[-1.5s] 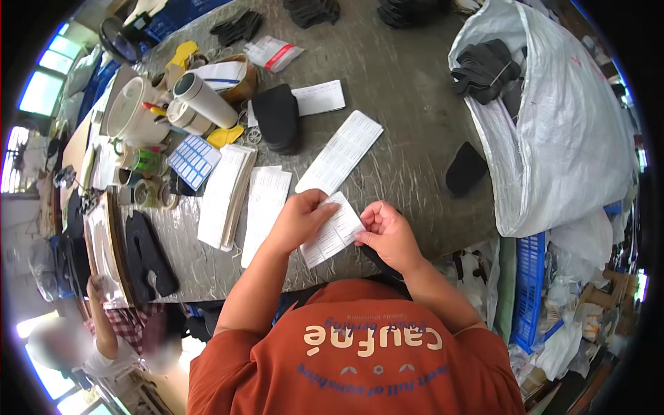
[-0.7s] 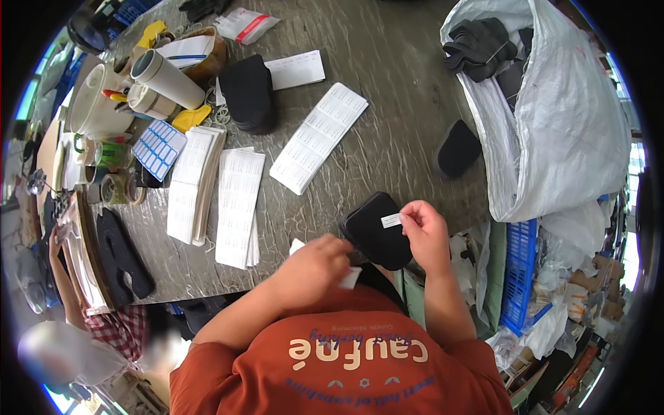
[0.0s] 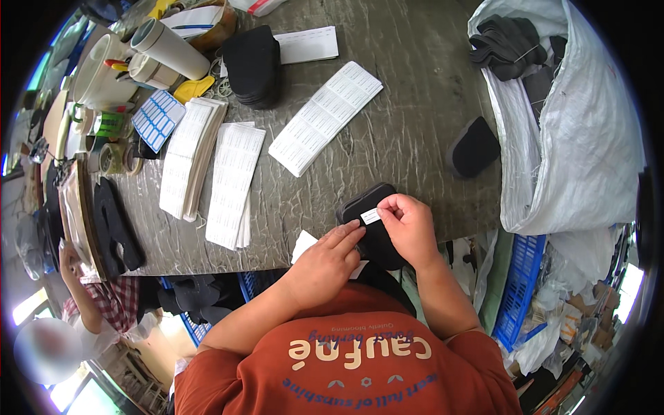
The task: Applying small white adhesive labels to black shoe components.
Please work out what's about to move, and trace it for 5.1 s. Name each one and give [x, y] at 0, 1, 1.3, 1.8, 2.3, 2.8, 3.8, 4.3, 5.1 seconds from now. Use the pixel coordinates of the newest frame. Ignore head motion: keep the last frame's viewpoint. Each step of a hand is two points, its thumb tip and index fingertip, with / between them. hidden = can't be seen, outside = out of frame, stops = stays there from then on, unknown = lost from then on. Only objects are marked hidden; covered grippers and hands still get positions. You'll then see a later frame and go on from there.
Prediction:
small white label backing sheet: [324, 256] [329, 259] [325, 258] [334, 259] [339, 258] [345, 263] [322, 249] [354, 259] [334, 262]
black fabric shoe piece: [373, 224] [376, 224] [410, 211] [439, 186] [443, 161] stops
black fabric shoe piece: hidden hidden [383, 220] [383, 220] [383, 220] [383, 220] [379, 219] [443, 201] [446, 197]
small white adhesive label: [370, 216] [372, 211] [412, 187] [440, 167] stops
small white adhesive label: hidden hidden hidden hidden hidden [384, 218] [375, 207] [439, 185] [444, 181]
left hand: [350, 268]/[346, 258] [348, 264]/[348, 252] [346, 260]/[345, 253] [347, 260]/[342, 255] [346, 238]/[342, 244] [345, 246]/[337, 244] [350, 255]/[351, 246] [345, 250]/[345, 249] [343, 233]/[340, 240]
right hand: [379, 211]/[380, 209] [386, 197]/[396, 194] [428, 178]/[438, 182] [442, 172]/[446, 157] [359, 255]/[368, 246] [389, 222]/[395, 222] [382, 202]/[394, 192] [448, 181]/[457, 178] [361, 247]/[365, 248]

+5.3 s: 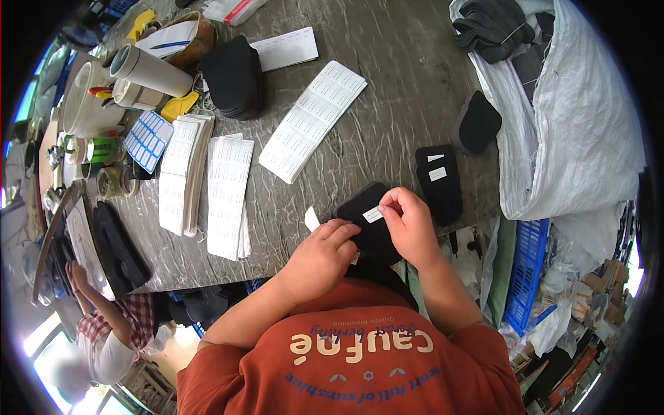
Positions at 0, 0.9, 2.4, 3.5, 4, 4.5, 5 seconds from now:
small white label backing sheet: [323, 234] [312, 228] [351, 258] [349, 269] [359, 279] [362, 282] [346, 269]
black fabric shoe piece: [371, 222] [372, 221] [441, 191] stops
small white adhesive label: [373, 214] [367, 209] [438, 175] stops
left hand: [349, 254]/[345, 248] [350, 255]/[349, 247] [341, 249]/[339, 247] [341, 263]/[344, 262] [341, 269]/[340, 262] [338, 264]/[336, 257] [342, 261]/[343, 263]
right hand: [379, 209]/[384, 206] [373, 204]/[386, 186] [355, 248]/[359, 239] [350, 264]/[355, 261] [352, 264]/[358, 251] [350, 264]/[357, 251] [352, 267]/[355, 263]

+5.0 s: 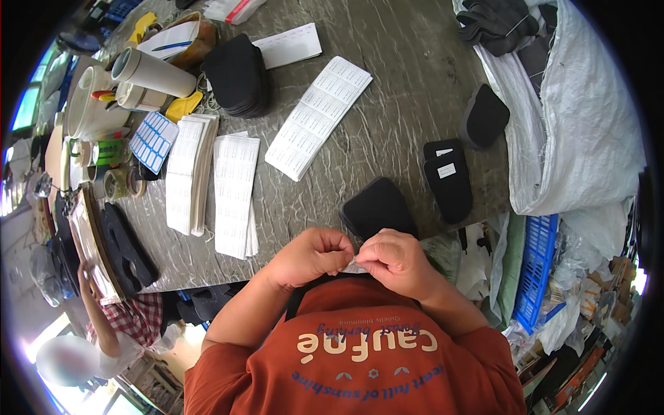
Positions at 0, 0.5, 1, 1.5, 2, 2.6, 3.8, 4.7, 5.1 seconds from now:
small white label backing sheet: [354, 267] [352, 250] [346, 256] [337, 249] [327, 246] [358, 254] [348, 246] hidden hidden
black fabric shoe piece: [379, 212] [379, 212] [379, 212] [379, 212] [377, 215] [448, 187] stops
small white adhesive label: hidden [355, 245] [376, 214] [372, 213] [371, 209] [444, 173] stops
left hand: [349, 258]/[351, 261] [344, 247]/[340, 243] [354, 259]/[350, 253] [354, 255]/[352, 249] [351, 255]/[353, 244] [344, 245]/[343, 241] [348, 242]/[338, 231] [358, 254]/[351, 248] [357, 252]/[352, 245]
right hand: [360, 265]/[363, 260] [359, 257]/[366, 253] [384, 209]/[389, 210] [380, 210]/[386, 209] [379, 203]/[391, 195] [446, 176]/[458, 169] [359, 252]/[365, 227] [377, 204]/[381, 203] [378, 201]/[382, 201]

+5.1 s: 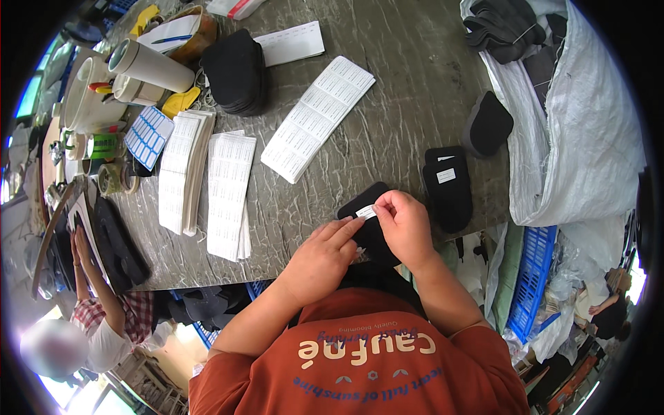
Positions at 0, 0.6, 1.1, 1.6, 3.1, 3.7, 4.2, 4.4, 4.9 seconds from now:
black fabric shoe piece: [370, 222] [373, 222] [443, 193] [443, 193] hidden hidden hidden hidden hidden
black fabric shoe piece: hidden hidden [375, 222] [375, 222] [438, 190] [445, 191] stops
small white adhesive label: [366, 213] [369, 209] [437, 179] [437, 177] hidden hidden hidden hidden hidden
small white adhesive label: hidden hidden hidden [367, 217] [439, 172] stops
left hand: [352, 259]/[347, 251] [353, 259]/[347, 250] [347, 248]/[343, 246] [351, 257]/[345, 253] [346, 246]/[344, 246] [353, 256]/[346, 254] [352, 256]/[349, 251] [354, 256]/[349, 249] [341, 261]/[344, 255]
right hand: [375, 207]/[380, 207] [380, 198]/[392, 189] [446, 178]/[454, 174] [376, 215]/[380, 213] [432, 191]/[438, 183] [374, 210]/[378, 209] [373, 210]/[377, 208] [373, 207]/[383, 191] [390, 194]/[398, 193]

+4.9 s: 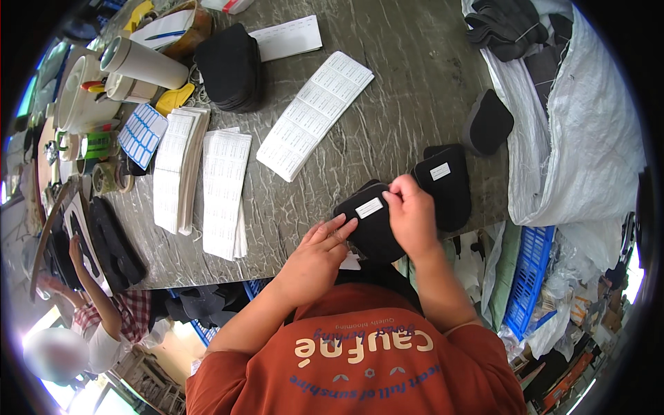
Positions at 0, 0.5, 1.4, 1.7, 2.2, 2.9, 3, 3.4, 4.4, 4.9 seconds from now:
small white label backing sheet: [349, 261] [349, 266] [356, 256] [356, 256] [349, 261] [339, 246] [338, 245] [324, 243] [352, 257] [346, 267]
black fabric shoe piece: [371, 222] [443, 186] [443, 186] [443, 186] [443, 186] hidden hidden hidden hidden hidden
black fabric shoe piece: hidden [367, 215] [367, 215] [366, 220] [372, 222] [443, 185] stops
black fabric shoe piece: hidden hidden hidden hidden hidden [365, 207] [365, 207] [365, 207] [365, 221] [366, 227]
small white adhesive label: [368, 207] [440, 168] [440, 168] [440, 168] [440, 168] hidden hidden hidden hidden hidden
small white adhesive label: hidden [359, 239] [361, 210] [362, 208] [370, 206] [438, 166] stops
small white adhesive label: hidden hidden hidden hidden hidden hidden hidden [355, 238] [361, 209] [362, 211]
left hand: [338, 259]/[341, 253] [343, 247]/[342, 244] [354, 258]/[341, 254] [357, 259]/[345, 250] [343, 262]/[339, 255] [341, 232]/[334, 223] [336, 233]/[327, 232] [323, 233]/[312, 239] [351, 259]/[345, 248] [343, 265]/[338, 256]
right hand: [387, 192]/[395, 191] [372, 232]/[375, 228] [371, 204]/[375, 203] [370, 203]/[376, 194] [387, 190]/[396, 188] [351, 248]/[351, 231] [351, 247]/[354, 229] [366, 229]/[370, 227] [366, 204]/[377, 189] [375, 197]/[383, 197]

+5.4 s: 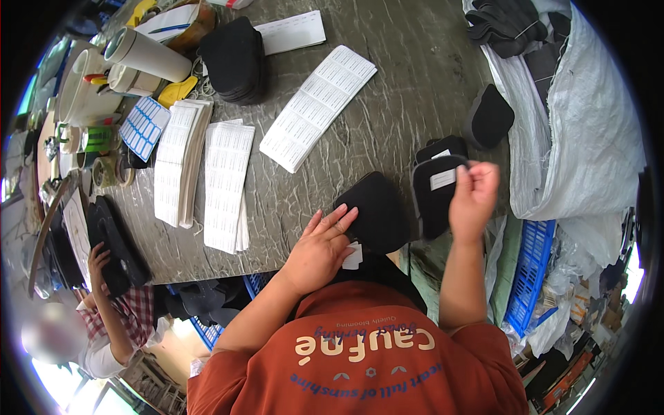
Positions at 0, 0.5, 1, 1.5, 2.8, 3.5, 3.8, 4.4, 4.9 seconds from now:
small white label backing sheet: [352, 256] [348, 239] [354, 251] [354, 252] [350, 240] [351, 247] [350, 248] [348, 257] [348, 251]
black fabric shoe piece: [438, 196] [450, 175] [450, 175] [450, 175] hidden hidden hidden hidden hidden
black fabric shoe piece: hidden hidden hidden hidden [364, 205] [364, 205] [364, 212] [367, 215] [440, 176]
small white adhesive label: [443, 179] [449, 154] [449, 154] [449, 154] hidden hidden hidden hidden hidden
small white adhesive label: hidden hidden [366, 201] [364, 200] [440, 159] [440, 159] [440, 159] [440, 159] hidden
small white adhesive label: hidden hidden hidden hidden hidden [360, 202] [360, 200] [363, 202] [438, 162]
left hand: [347, 254]/[342, 248] [333, 226]/[331, 229] [354, 246]/[346, 242] [355, 247]/[347, 242] [337, 229]/[334, 230] [345, 243]/[343, 236] [340, 248]/[342, 234] [332, 256]/[336, 248] [339, 239]/[339, 233]
right hand: [453, 169]/[462, 171] [359, 236]/[364, 233] [374, 196]/[376, 196] [373, 194]/[377, 190] [362, 232]/[366, 224] [367, 198]/[373, 200] [368, 196]/[377, 189] [375, 190]/[385, 190] [423, 187]/[429, 178]

